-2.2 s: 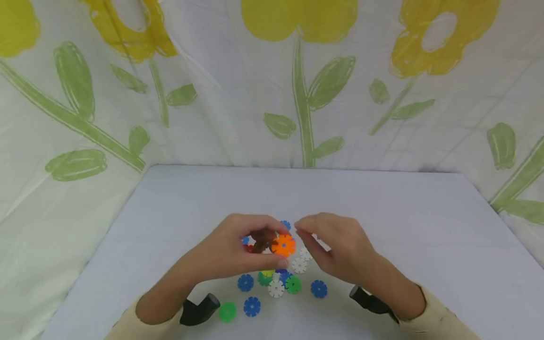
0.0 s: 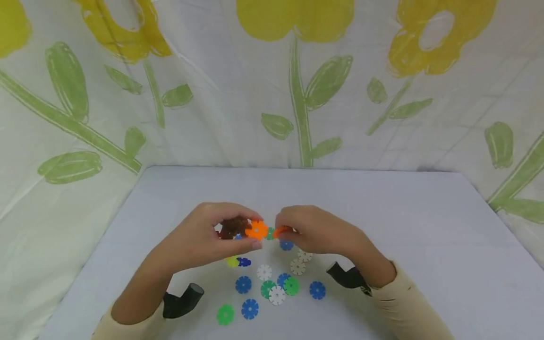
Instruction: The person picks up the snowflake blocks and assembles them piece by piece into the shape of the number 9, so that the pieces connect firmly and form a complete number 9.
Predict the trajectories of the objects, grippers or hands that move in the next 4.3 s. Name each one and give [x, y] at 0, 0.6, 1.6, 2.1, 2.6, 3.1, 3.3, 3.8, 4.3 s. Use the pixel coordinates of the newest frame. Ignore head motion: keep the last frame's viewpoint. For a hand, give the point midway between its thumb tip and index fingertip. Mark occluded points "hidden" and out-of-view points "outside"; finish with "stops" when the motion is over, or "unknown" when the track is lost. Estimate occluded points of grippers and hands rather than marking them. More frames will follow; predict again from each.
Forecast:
multicolored snowflake block chain: [236, 231] [243, 234] [246, 237] [247, 238] [247, 242] [240, 255] [237, 252] [238, 251] [250, 238]
orange snowflake block: [281, 231] [285, 236] [284, 236] [284, 239] [281, 235] [267, 215] [264, 211] [259, 206] [258, 214]
blue snowflake block: [317, 290] [317, 290] [317, 290] [317, 290] [317, 290] [317, 290] [317, 290] [315, 290] [296, 257]
left hand: [257, 236] [266, 241] [269, 246] [267, 249] [271, 248] [261, 224] [258, 221] [253, 214] [256, 218]
right hand: [277, 239] [282, 249] [282, 249] [280, 250] [278, 249] [305, 286] [305, 291] [314, 296] [296, 264]

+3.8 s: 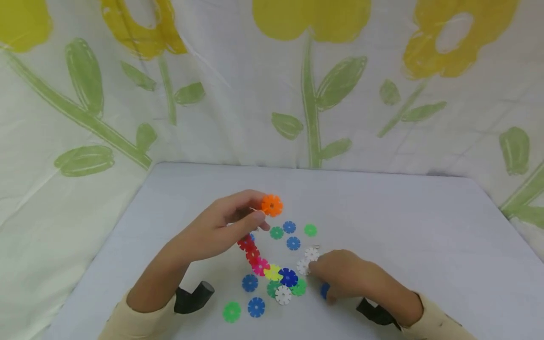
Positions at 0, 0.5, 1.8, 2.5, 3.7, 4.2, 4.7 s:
multicolored snowflake block chain: [250, 248] [261, 236] [279, 253] [279, 246] [243, 252] [256, 237] [259, 231]
orange snowflake block: [271, 205] [270, 212] [291, 245] [285, 233] [249, 207] [253, 215] [261, 224]
blue snowflake block: [326, 291] [311, 256] [306, 250] [301, 238] [271, 205] [274, 215] [279, 227]
blue snowflake block: [292, 280] [292, 280] [292, 280] [292, 280] [292, 281] [305, 284] [304, 252]
left hand: [265, 213] [267, 217] [285, 247] [282, 239] [264, 209] [276, 219] [283, 230]
right hand: [322, 297] [305, 264] [303, 247] [302, 234] [287, 283] [300, 288] [297, 258]

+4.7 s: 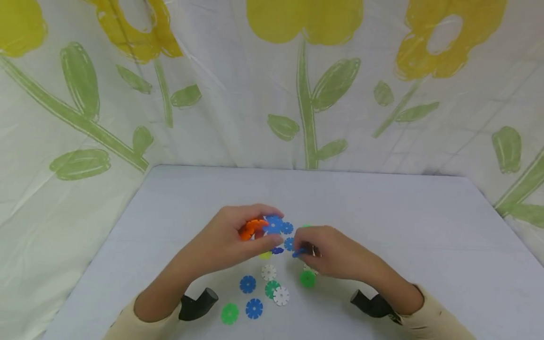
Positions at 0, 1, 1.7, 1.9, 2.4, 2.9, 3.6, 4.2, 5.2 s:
multicolored snowflake block chain: [255, 231] [267, 242] [268, 242] [266, 239] [257, 236] [257, 248] [256, 263] [265, 244] [268, 260]
orange snowflake block: [257, 225] [271, 237] [270, 235] [267, 231] hidden hidden hidden hidden hidden
blue snowflake block: [273, 226] [287, 241] [286, 240] [282, 236] [259, 230] hidden hidden hidden hidden
blue snowflake block: [301, 252] [304, 239] [303, 238] [298, 233] [274, 225] [270, 223] [275, 223] [277, 224] [288, 239]
blue snowflake block: [290, 244] [290, 244] [290, 244] [290, 244] [290, 244] [290, 244] [298, 259] [303, 234] [306, 249]
left hand: [279, 230] [291, 248] [294, 246] [290, 240] [274, 230] [275, 230] [269, 224] [280, 231] [286, 245]
right hand: [294, 258] [298, 251] [294, 251] [290, 244] [290, 239] [287, 254] [293, 261] [297, 233] [301, 243]

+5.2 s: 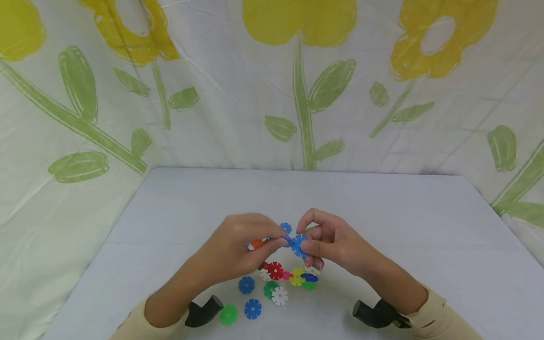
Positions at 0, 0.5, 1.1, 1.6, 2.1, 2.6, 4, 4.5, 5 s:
multicolored snowflake block chain: [265, 259] [266, 260] [271, 237] [269, 246] [273, 251] [237, 223] [234, 229] [242, 234] [243, 241]
blue snowflake block: [300, 246] [300, 246] [298, 237] [295, 236] [292, 250] [257, 217] [257, 212] [264, 222] [268, 223]
blue snowflake block: [252, 309] [252, 309] [252, 309] [252, 309] [252, 309] [252, 309] [274, 244] [284, 220] [285, 219]
left hand: [283, 244] [283, 245] [291, 237] [291, 239] [297, 256] [261, 223] [256, 216] [265, 225] [268, 225]
right hand: [297, 242] [298, 242] [294, 233] [294, 231] [287, 242] [271, 279] [267, 256] [279, 231] [281, 232]

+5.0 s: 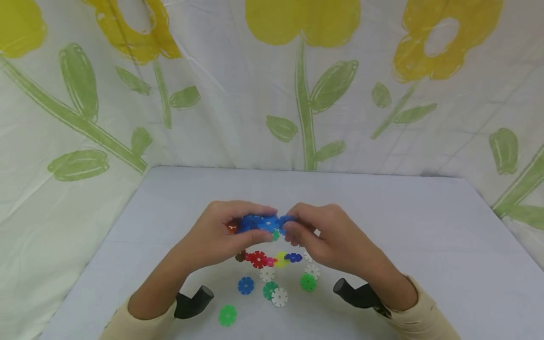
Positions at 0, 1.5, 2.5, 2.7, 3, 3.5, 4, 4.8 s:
multicolored snowflake block chain: [244, 242] [244, 245] [245, 238] [251, 240] [251, 243] [254, 249] [255, 245] [239, 237]
blue snowflake block: [286, 220] [253, 210] [256, 211] [259, 215] [262, 218] [265, 219] hidden hidden
blue snowflake block: hidden hidden [279, 218] [277, 220] [278, 221] [279, 223] [280, 228] [259, 219]
left hand: [269, 226] [248, 215] [250, 216] [253, 218] [256, 221] [258, 223] [262, 227] [258, 224]
right hand: [283, 233] [286, 238] [274, 218] [272, 219] [273, 220] [274, 222] [274, 227] [269, 230]

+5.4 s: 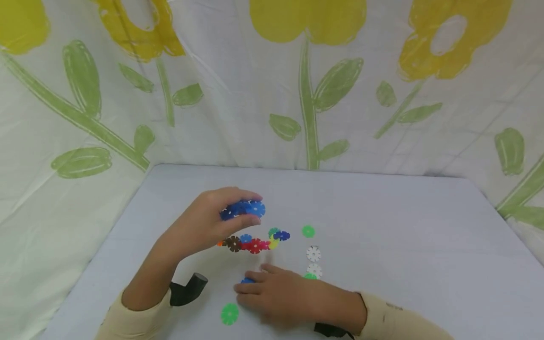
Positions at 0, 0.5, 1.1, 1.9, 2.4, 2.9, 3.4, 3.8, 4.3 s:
multicolored snowflake block chain: [234, 241] [237, 245] [239, 243] [250, 241] [252, 246] [242, 231] [229, 244] [230, 244] [233, 242]
blue snowflake block: [257, 209] [258, 210] [260, 214] [269, 229] [269, 232] [248, 223] hidden hidden hidden
blue snowflake block: [247, 281] [253, 293] [261, 309] [286, 227] [286, 229] [265, 223] [244, 218] [249, 220] [248, 213]
blue snowflake block: [246, 239] [246, 239] [246, 239] [246, 239] [246, 239] [246, 239] [246, 239] [245, 241] [253, 228]
left hand: [256, 212] [257, 214] [259, 217] [269, 236] [270, 237] [257, 231] [243, 227] [245, 225] [245, 222]
right hand: [244, 314] [253, 323] [254, 314] [281, 238] [278, 237] [267, 229] [256, 238] [246, 244] [252, 234]

